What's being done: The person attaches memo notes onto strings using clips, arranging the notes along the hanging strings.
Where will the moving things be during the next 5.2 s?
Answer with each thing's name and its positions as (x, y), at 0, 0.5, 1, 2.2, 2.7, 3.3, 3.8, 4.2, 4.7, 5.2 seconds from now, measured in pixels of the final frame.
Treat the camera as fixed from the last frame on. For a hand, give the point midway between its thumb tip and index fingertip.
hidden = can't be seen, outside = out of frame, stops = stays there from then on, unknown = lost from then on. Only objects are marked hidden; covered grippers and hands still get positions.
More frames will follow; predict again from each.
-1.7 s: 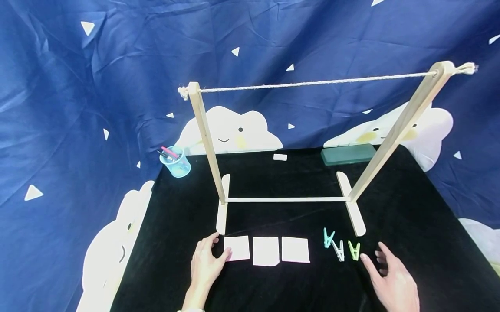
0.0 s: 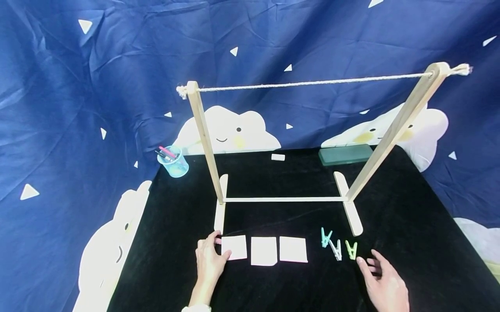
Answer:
pink square memo note: (234, 248) (234, 249) (235, 248) (237, 238) (240, 236) (240, 237) (240, 239) (239, 239) (239, 241) (239, 235)
lime green clothespin: (352, 250) (352, 250) (352, 250) (352, 250) (352, 250) (351, 247) (351, 247) (351, 247) (354, 244) (356, 238)
left hand: (230, 240) (228, 240) (230, 239) (232, 230) (236, 227) (236, 228) (235, 230) (234, 231) (234, 232) (234, 227)
right hand: (371, 254) (371, 254) (370, 254) (367, 248) (364, 246) (358, 242) (358, 242) (358, 242) (362, 240) (364, 235)

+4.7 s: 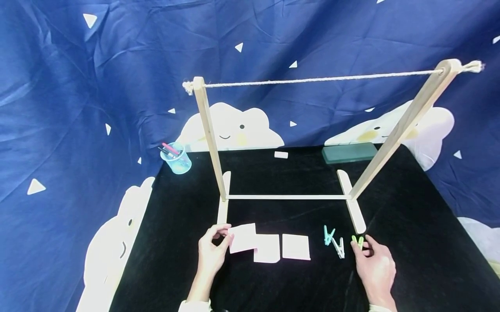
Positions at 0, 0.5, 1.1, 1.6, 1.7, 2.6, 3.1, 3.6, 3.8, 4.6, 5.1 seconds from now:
pink square memo note: (242, 238) (243, 232) (253, 217) (259, 204) (260, 201) (255, 182) (255, 177) (255, 175) (254, 173) (255, 168) (256, 165)
lime green clothespin: (358, 243) (360, 237) (360, 231) (359, 225) (359, 224) (358, 215) (359, 215) (359, 216) (360, 214) (358, 211) (359, 209)
left hand: (237, 230) (237, 224) (248, 208) (254, 194) (255, 191) (248, 172) (248, 167) (247, 164) (247, 163) (247, 158) (247, 154)
right hand: (365, 238) (367, 234) (368, 229) (366, 223) (366, 222) (366, 214) (366, 215) (366, 215) (367, 214) (366, 210) (366, 209)

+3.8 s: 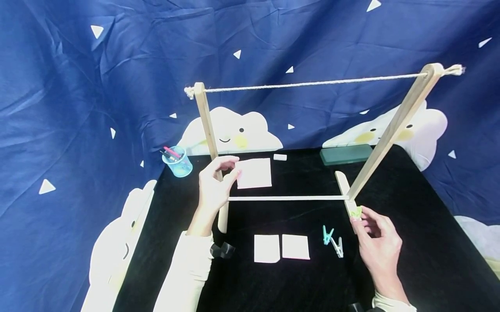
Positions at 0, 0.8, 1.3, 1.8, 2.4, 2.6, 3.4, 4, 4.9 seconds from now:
pink square memo note: (253, 173) (254, 169) (254, 166) (254, 163) (254, 160) (255, 158) (255, 154) (256, 149) (258, 144)
lime green clothespin: (355, 212) (354, 209) (355, 207) (355, 207) (355, 205) (354, 204) (354, 203) (353, 203) (354, 197)
left hand: (246, 164) (245, 159) (245, 155) (246, 153) (246, 149) (245, 147) (245, 143) (246, 139) (247, 133)
right hand: (363, 212) (361, 209) (362, 207) (362, 207) (361, 205) (360, 204) (361, 204) (360, 203) (360, 197)

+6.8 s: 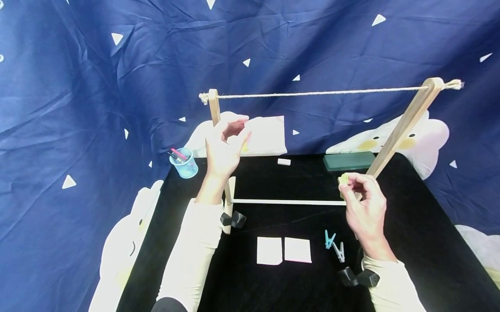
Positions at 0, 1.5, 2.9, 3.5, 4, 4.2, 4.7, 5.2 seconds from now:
pink square memo note: (265, 136) (264, 125) (266, 120) stops
lime green clothespin: (343, 185) (332, 148) (305, 105) (288, 88) (280, 81) (277, 80) (270, 81) (268, 86)
left hand: (256, 124) (254, 114) (255, 109) stops
right hand: (350, 179) (339, 140) (313, 94) (296, 77) (287, 72) (283, 71) (276, 73) (274, 78)

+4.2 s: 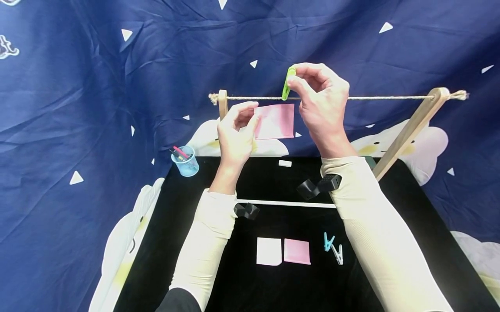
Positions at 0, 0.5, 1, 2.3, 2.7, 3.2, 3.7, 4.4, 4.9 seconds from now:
lime green clothespin: (288, 83) (281, 84) (278, 89) (275, 100) (274, 101) (275, 100) (275, 100) stops
right hand: (295, 75) (288, 77) (285, 82) (282, 93) (280, 94) (281, 95) (280, 95) (283, 91) (285, 86)

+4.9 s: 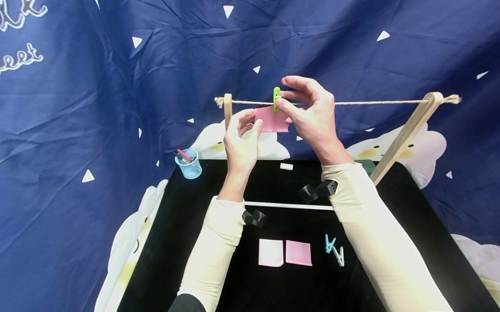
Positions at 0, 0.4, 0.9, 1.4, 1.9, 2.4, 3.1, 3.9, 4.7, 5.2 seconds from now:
left hand: (263, 116) (262, 117) (250, 126) (242, 144) (236, 164) (234, 179) (238, 187) (249, 209) (256, 223) (259, 230)
right hand: (286, 90) (295, 85) (327, 91) (361, 114) (384, 140) (397, 163) (396, 185) (383, 212) (373, 231) (370, 239)

